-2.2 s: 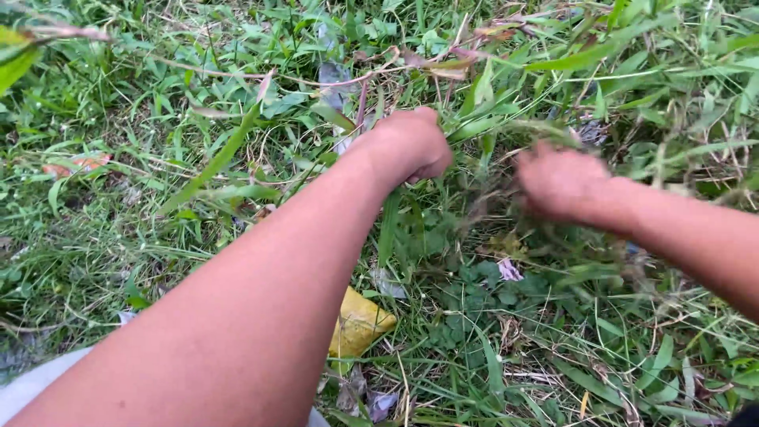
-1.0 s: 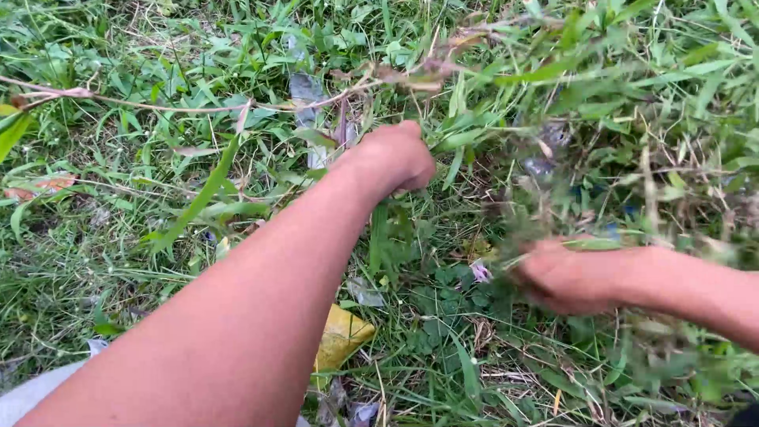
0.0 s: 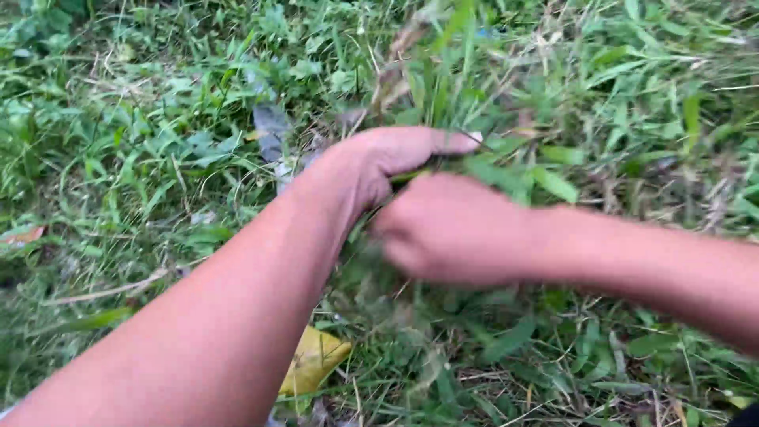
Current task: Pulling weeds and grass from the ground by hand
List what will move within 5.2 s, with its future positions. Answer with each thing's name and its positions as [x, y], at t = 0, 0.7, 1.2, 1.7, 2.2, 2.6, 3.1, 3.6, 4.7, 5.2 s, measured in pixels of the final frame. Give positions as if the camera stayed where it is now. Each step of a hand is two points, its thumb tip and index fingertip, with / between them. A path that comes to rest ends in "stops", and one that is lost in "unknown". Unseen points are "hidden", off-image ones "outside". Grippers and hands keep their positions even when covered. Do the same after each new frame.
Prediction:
bunch of green weeds and grass: [427, 136] [406, 167] [336, 171] [318, 162] [386, 199] [376, 189] [393, 219] [268, 110] [361, 199] [314, 151]
left hand: [478, 146]/[467, 168] [402, 119]/[401, 143] [284, 123]/[294, 119] [208, 148]/[197, 153] [407, 167]/[405, 169] [404, 155]/[401, 171] [429, 159]/[425, 193] [246, 61]/[262, 74] [336, 152]/[336, 150] [302, 111]/[288, 106]
right hand: [388, 244]/[419, 253] [477, 201]/[488, 190] [463, 107]/[439, 99] [494, 219]/[504, 231] [407, 77]/[409, 99] [530, 178]/[519, 160] [438, 223]/[430, 226] [484, 80]/[464, 63] [375, 206]/[354, 204] [512, 147]/[503, 129]

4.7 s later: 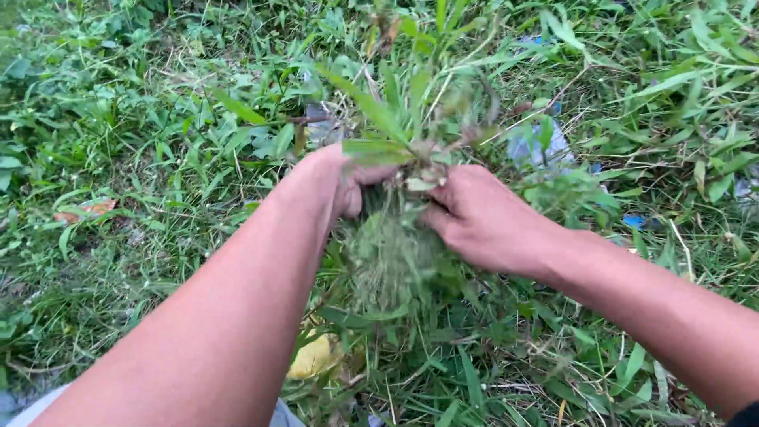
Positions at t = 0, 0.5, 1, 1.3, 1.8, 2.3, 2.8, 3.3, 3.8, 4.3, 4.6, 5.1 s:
bunch of green weeds and grass: [403, 202] [362, 153] [436, 206] [432, 185] [411, 204] [423, 208] [428, 211] [427, 216] [452, 209] [437, 196] [422, 210] [381, 198]
left hand: [381, 154]/[380, 153] [356, 115]/[342, 109] [465, 166]/[397, 152] [443, 151]/[396, 127] [412, 174]/[383, 172] [413, 190]/[392, 180] [426, 194]/[394, 170] [417, 197]/[400, 180] [442, 195]/[421, 184] [429, 185]/[412, 182] [491, 162]/[428, 183] [352, 159]/[340, 165]
right hand: [420, 210]/[399, 205] [561, 160]/[552, 141] [506, 181]/[502, 190] [507, 150]/[471, 126] [550, 258]/[537, 239] [521, 262]/[517, 275] [562, 117]/[554, 112] [553, 243]/[550, 255] [637, 166]/[654, 174] [528, 134]/[522, 152] [469, 200]/[463, 202] [507, 127]/[505, 109]

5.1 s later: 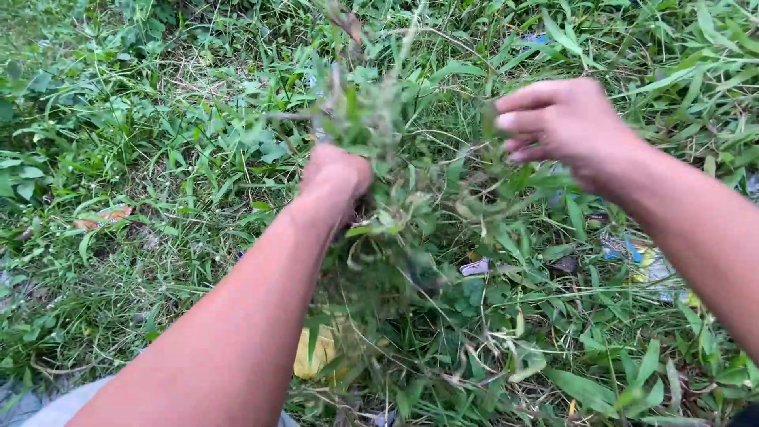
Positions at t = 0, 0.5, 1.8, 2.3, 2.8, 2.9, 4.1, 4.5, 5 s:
bunch of green weeds and grass: [385, 202] [334, 185] [373, 211] [377, 210] [398, 215] [392, 221] [391, 219] [393, 222] [396, 235]
left hand: [356, 164]/[345, 170] [289, 138]/[280, 140] [350, 186]/[342, 184] [349, 201]/[351, 190] [376, 200]/[374, 188] [368, 204]/[366, 194] [369, 211]/[370, 200] [371, 205]/[367, 194] [445, 197]/[428, 223]
right hand: [505, 130]/[503, 112] [490, 263]/[495, 264] [488, 249]/[486, 237] [517, 244]/[527, 265] [535, 227]/[517, 218] [543, 207]/[548, 229] [542, 232]/[546, 241] [530, 240]/[535, 255] [447, 253]/[453, 253]

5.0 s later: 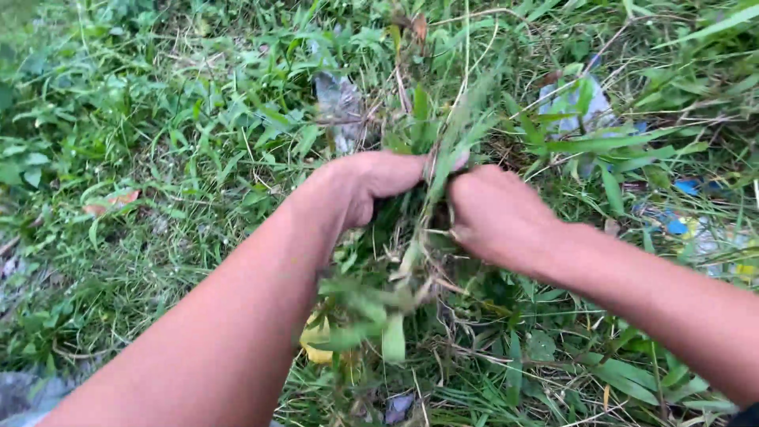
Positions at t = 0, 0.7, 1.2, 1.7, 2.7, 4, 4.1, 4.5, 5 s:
bunch of green weeds and grass: [415, 208] [395, 188] [402, 189] [408, 156] [412, 201] [426, 181] [433, 177] [443, 169] [457, 178]
left hand: [473, 164]/[451, 193] [370, 162]/[372, 163] [401, 182]/[399, 177] [415, 175]/[417, 174] [391, 166]/[389, 163] [404, 182]/[396, 174] [404, 179]/[403, 177] [420, 177]/[413, 167] [436, 180]/[424, 175]
right hand: [471, 226]/[477, 226] [506, 190]/[519, 184] [478, 172]/[465, 192] [340, 237]/[371, 274] [481, 136]/[469, 148] [599, 174]/[607, 183] [579, 194]/[597, 201] [549, 204]/[573, 231] [523, 144]/[518, 155]

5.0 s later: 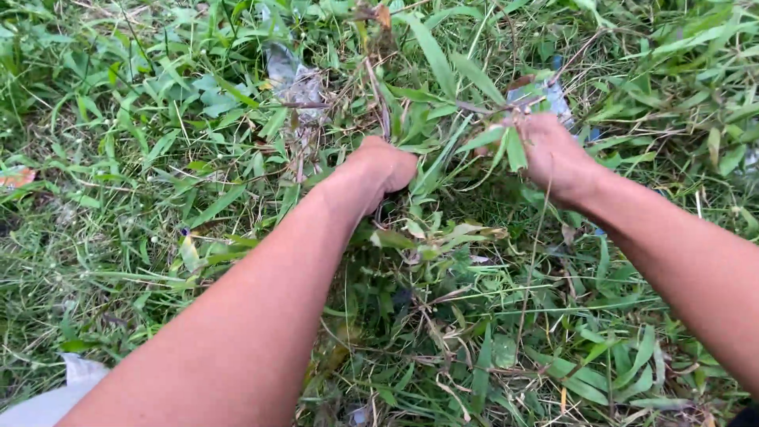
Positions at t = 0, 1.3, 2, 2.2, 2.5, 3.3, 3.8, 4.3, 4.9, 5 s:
bunch of green weeds and grass: [421, 178] [400, 173] [401, 173] [404, 179] [388, 174] [398, 173] [402, 175] [399, 165] [397, 156] [396, 157]
left hand: [400, 180]/[387, 173] [383, 160]/[371, 158] [388, 160]/[372, 156] [388, 168]/[373, 159] [368, 170]/[355, 157] [379, 163]/[368, 163] [380, 162]/[371, 161] [392, 157]/[380, 160] [393, 153]/[384, 154] [387, 150]/[376, 151]
right hand: [489, 146]/[484, 157] [485, 150]/[486, 141] [505, 158]/[506, 174] [472, 179]/[469, 209] [510, 124]/[507, 132] [493, 123]/[487, 130] [491, 126]/[484, 146] [453, 187]/[436, 202] [443, 170]/[432, 183] [481, 141]/[472, 157]

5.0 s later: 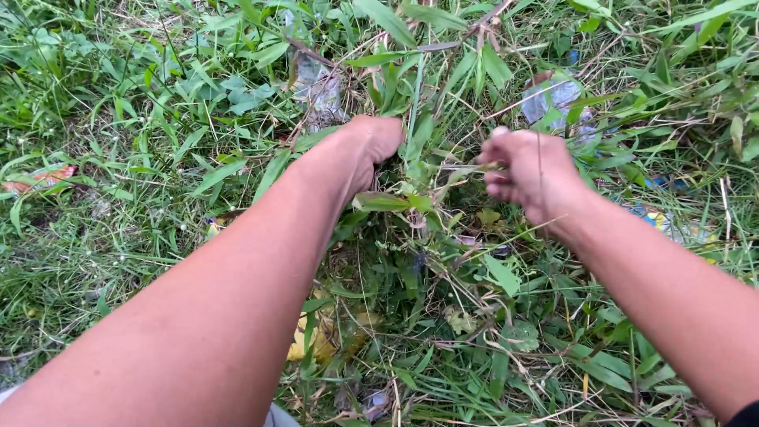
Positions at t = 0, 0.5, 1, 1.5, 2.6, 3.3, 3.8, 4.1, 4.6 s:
bunch of green weeds and grass: [413, 148] [417, 146] [419, 147] [422, 149] [422, 151] [424, 153] [421, 154] [421, 156] [430, 156]
left hand: [404, 140]/[393, 143] [410, 134]/[391, 141] [410, 138]/[393, 142] [406, 139]/[379, 134] [415, 151]/[398, 151] [406, 142]/[384, 140] [406, 147]/[383, 142] [407, 148]/[382, 140] [417, 146]/[406, 143]
right hand: [497, 131]/[488, 148] [486, 135]/[474, 149] [528, 137]/[492, 155] [579, 112]/[569, 120] [531, 129]/[515, 148] [637, 171]/[633, 161] [583, 135]/[571, 141] [554, 102]/[537, 118] [541, 189]/[540, 195]

